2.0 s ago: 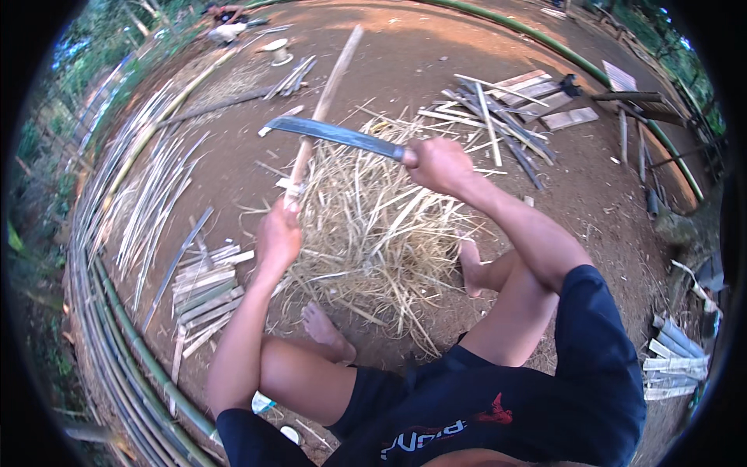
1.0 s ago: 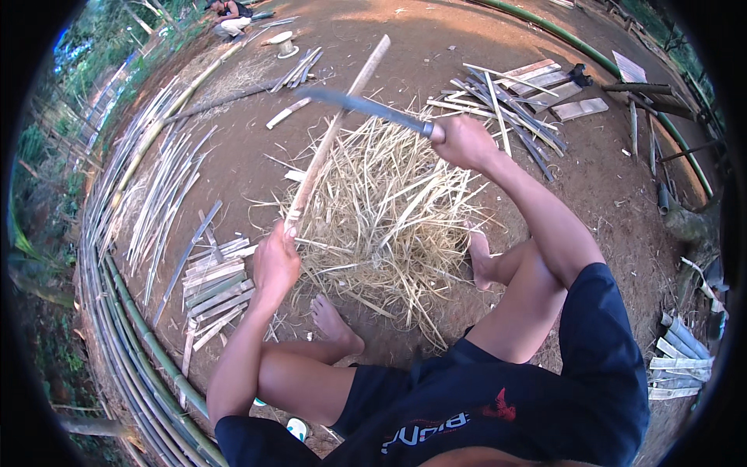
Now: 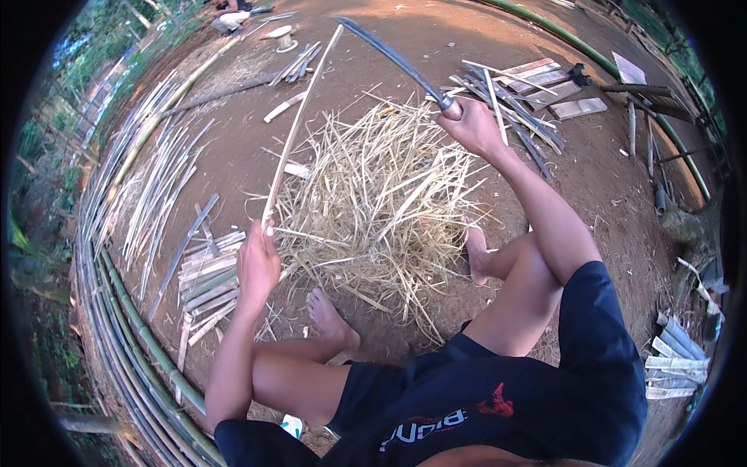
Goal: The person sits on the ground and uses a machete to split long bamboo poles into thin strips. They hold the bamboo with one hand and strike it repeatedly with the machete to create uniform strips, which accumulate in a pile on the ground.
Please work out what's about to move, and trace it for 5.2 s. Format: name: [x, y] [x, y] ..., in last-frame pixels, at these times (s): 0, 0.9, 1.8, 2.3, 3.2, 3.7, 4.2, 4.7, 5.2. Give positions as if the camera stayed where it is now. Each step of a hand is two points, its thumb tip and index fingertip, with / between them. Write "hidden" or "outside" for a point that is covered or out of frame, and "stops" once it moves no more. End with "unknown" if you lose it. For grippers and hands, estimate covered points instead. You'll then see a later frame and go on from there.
machete: [406, 67] [383, 70] [375, 88] [356, 135] [425, 67] [335, 147] [335, 133] [361, 77] [406, 44]
long flat bamboo strip: [288, 146] [320, 138] [295, 134] [294, 149] [279, 140] [255, 159] [280, 122] [280, 130] [293, 140]
left hand: [269, 229]/[266, 223] [279, 219]/[287, 219] [264, 211]/[288, 228] [268, 215]/[281, 237] [254, 221]/[270, 235] [253, 187]/[263, 188] [264, 170]/[282, 172] [260, 182]/[277, 186] [262, 202]/[277, 204]
right hand: [445, 119]/[450, 121] [434, 112]/[432, 112] [439, 125]/[439, 125] [422, 136]/[424, 141] [463, 107]/[464, 113] [404, 161]/[399, 158] [405, 130]/[406, 129] [422, 107]/[422, 107] [442, 96]/[443, 100]

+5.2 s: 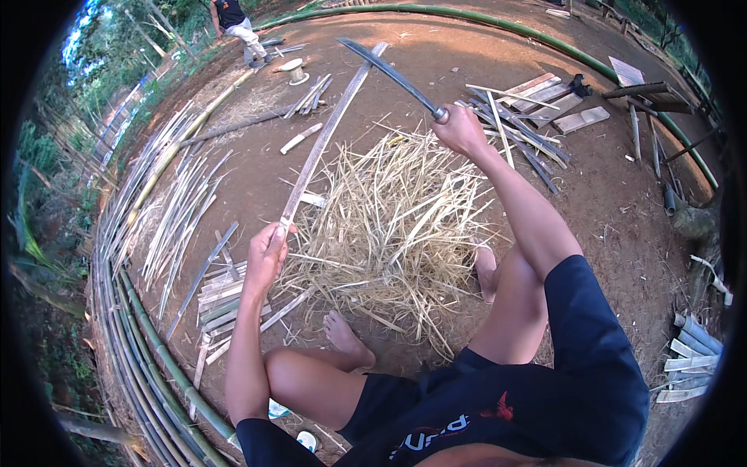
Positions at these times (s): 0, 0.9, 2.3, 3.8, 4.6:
machete: [402, 79] [342, 179] [447, 74] [389, 125] [448, 89]
long flat bamboo strip: [306, 173] [285, 167] [324, 167] [315, 173] [324, 177]
left hand: [280, 229]/[294, 231] [281, 202]/[294, 200] [291, 229]/[301, 233] [298, 224]/[297, 208] [295, 236]/[292, 217]
right hand: [438, 125]/[439, 128] [409, 183]/[411, 183] [462, 119]/[467, 123] [436, 148]/[440, 151] [471, 128]/[475, 133]

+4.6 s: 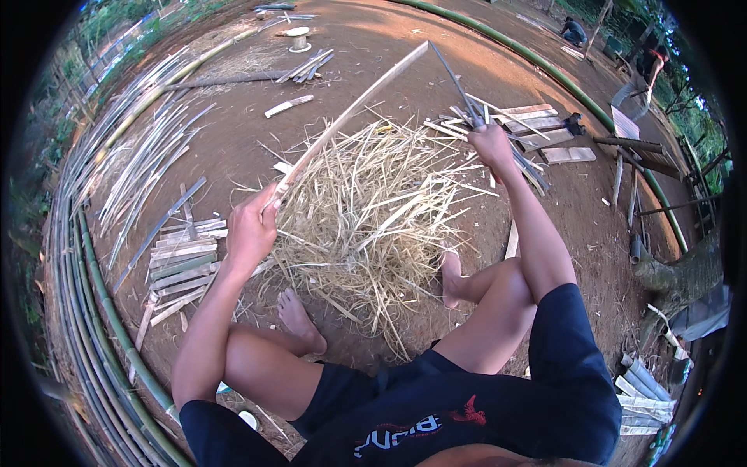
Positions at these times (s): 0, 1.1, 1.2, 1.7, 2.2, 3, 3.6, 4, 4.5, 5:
machete: [461, 91] [377, 142] [402, 108] [419, 101] [415, 106] [372, 148] [421, 113] [445, 100] [479, 96] [359, 170]
long flat bamboo strip: [317, 145] [308, 143] [313, 147] [317, 147] [314, 144] [301, 153] [319, 148] [332, 154] [334, 155] [289, 151]
left hand: [272, 201]/[273, 180] [281, 193]/[283, 165] [283, 197]/[285, 168] [278, 205]/[281, 175] [272, 210]/[275, 182] [269, 213]/[268, 181] [278, 220]/[277, 190] [283, 223]/[285, 193] [277, 226]/[279, 196] [281, 203]/[270, 185]
right hand: [473, 134]/[475, 140] [434, 162]/[435, 163] [442, 154]/[443, 157] [455, 145]/[454, 145] [461, 137]/[462, 136] [433, 166]/[433, 167] [463, 151]/[466, 148] [474, 141]/[478, 146] [493, 137]/[496, 139] [424, 184]/[424, 184]

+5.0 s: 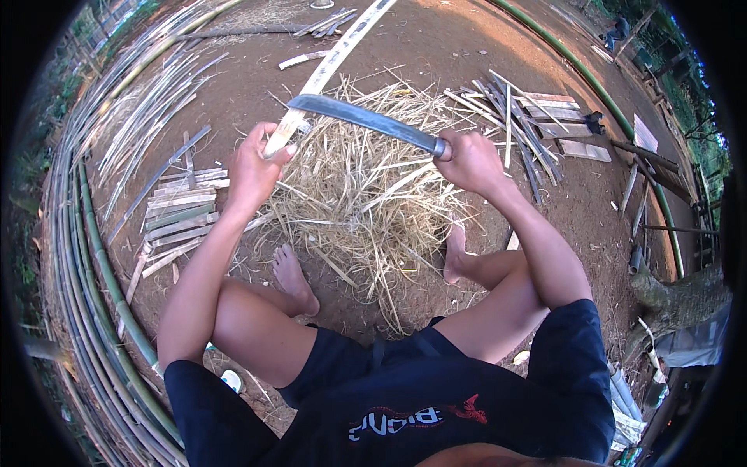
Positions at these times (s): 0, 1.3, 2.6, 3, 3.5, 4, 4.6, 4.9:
machete: [379, 124] [420, 90] [465, 73] [459, 77] [489, 78] [484, 61] [474, 69] [477, 66]
long flat bamboo strip: [306, 96] [327, 110] [348, 114] [345, 115] [331, 105] [316, 100] [336, 113] [339, 117]
left hand: [291, 149]/[281, 130] [297, 150]/[295, 134] [293, 161]/[295, 145] [287, 170]/[288, 153] [280, 166]/[281, 150] [280, 153]/[289, 156] [284, 169]/[295, 175] [285, 171]/[295, 179]
right hand: [447, 149]/[446, 148] [475, 123]/[473, 121] [495, 113]/[498, 118] [497, 113]/[500, 120] [510, 122]/[512, 126] [483, 124]/[486, 131] [496, 118]/[498, 119] [498, 117]/[499, 118]

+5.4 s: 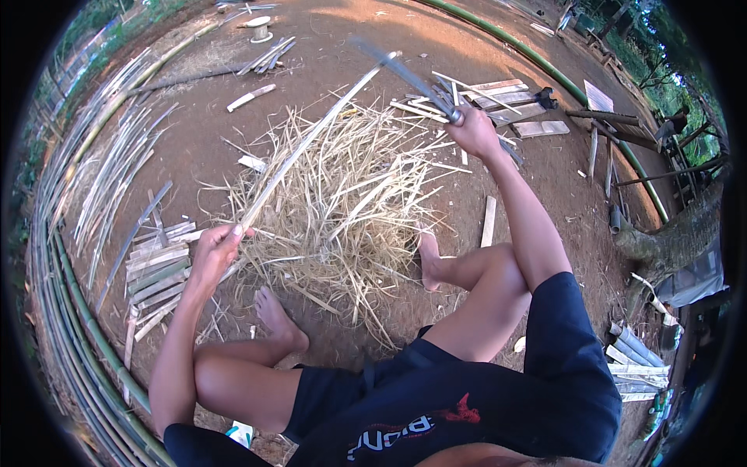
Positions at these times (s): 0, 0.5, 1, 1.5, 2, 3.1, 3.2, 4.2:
machete: [418, 84] [363, 135] [382, 95] [418, 80] [389, 95] [392, 107] [401, 100] [330, 103]
long flat bamboo strip: [284, 168] [280, 157] [281, 160] [290, 159] [284, 161] [283, 157] [284, 160] [260, 147]
left hand: [241, 229]/[251, 235] [246, 215]/[253, 219] [251, 213]/[256, 217] [249, 220]/[252, 225] [247, 223]/[249, 226] [243, 229]/[247, 231] [243, 228]/[246, 230] [250, 179]/[257, 180]
right hand: [452, 125]/[456, 123] [426, 153]/[427, 151] [427, 140]/[431, 138] [444, 123]/[445, 123] [435, 135]/[438, 136] [448, 131]/[452, 133] [449, 130]/[453, 132] [385, 136]/[390, 133]

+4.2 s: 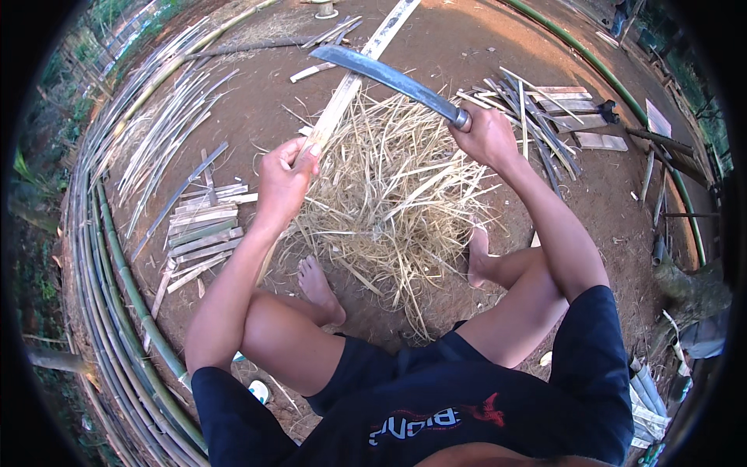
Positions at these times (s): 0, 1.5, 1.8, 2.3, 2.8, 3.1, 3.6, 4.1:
machete: [403, 84] [474, 58] [429, 79] [370, 112] [403, 78] [399, 94] [413, 87] [393, 113]
long flat bamboo strip: [329, 119] [312, 121] [307, 119] [288, 85] [280, 102] [325, 122] [383, 152] [328, 115]
left hand: [317, 150]/[323, 151] [313, 133]/[319, 113] [305, 114]/[307, 94] [304, 108]/[295, 90] [287, 120]/[290, 120] [318, 159]/[296, 115] [343, 180]/[332, 186] [317, 139]/[310, 145]
right hand: [456, 125]/[461, 123] [464, 113]/[483, 126] [428, 137]/[448, 145] [382, 179]/[377, 178] [410, 136]/[417, 136] [460, 128]/[461, 112] [455, 128]/[459, 102] [449, 141]/[457, 137]

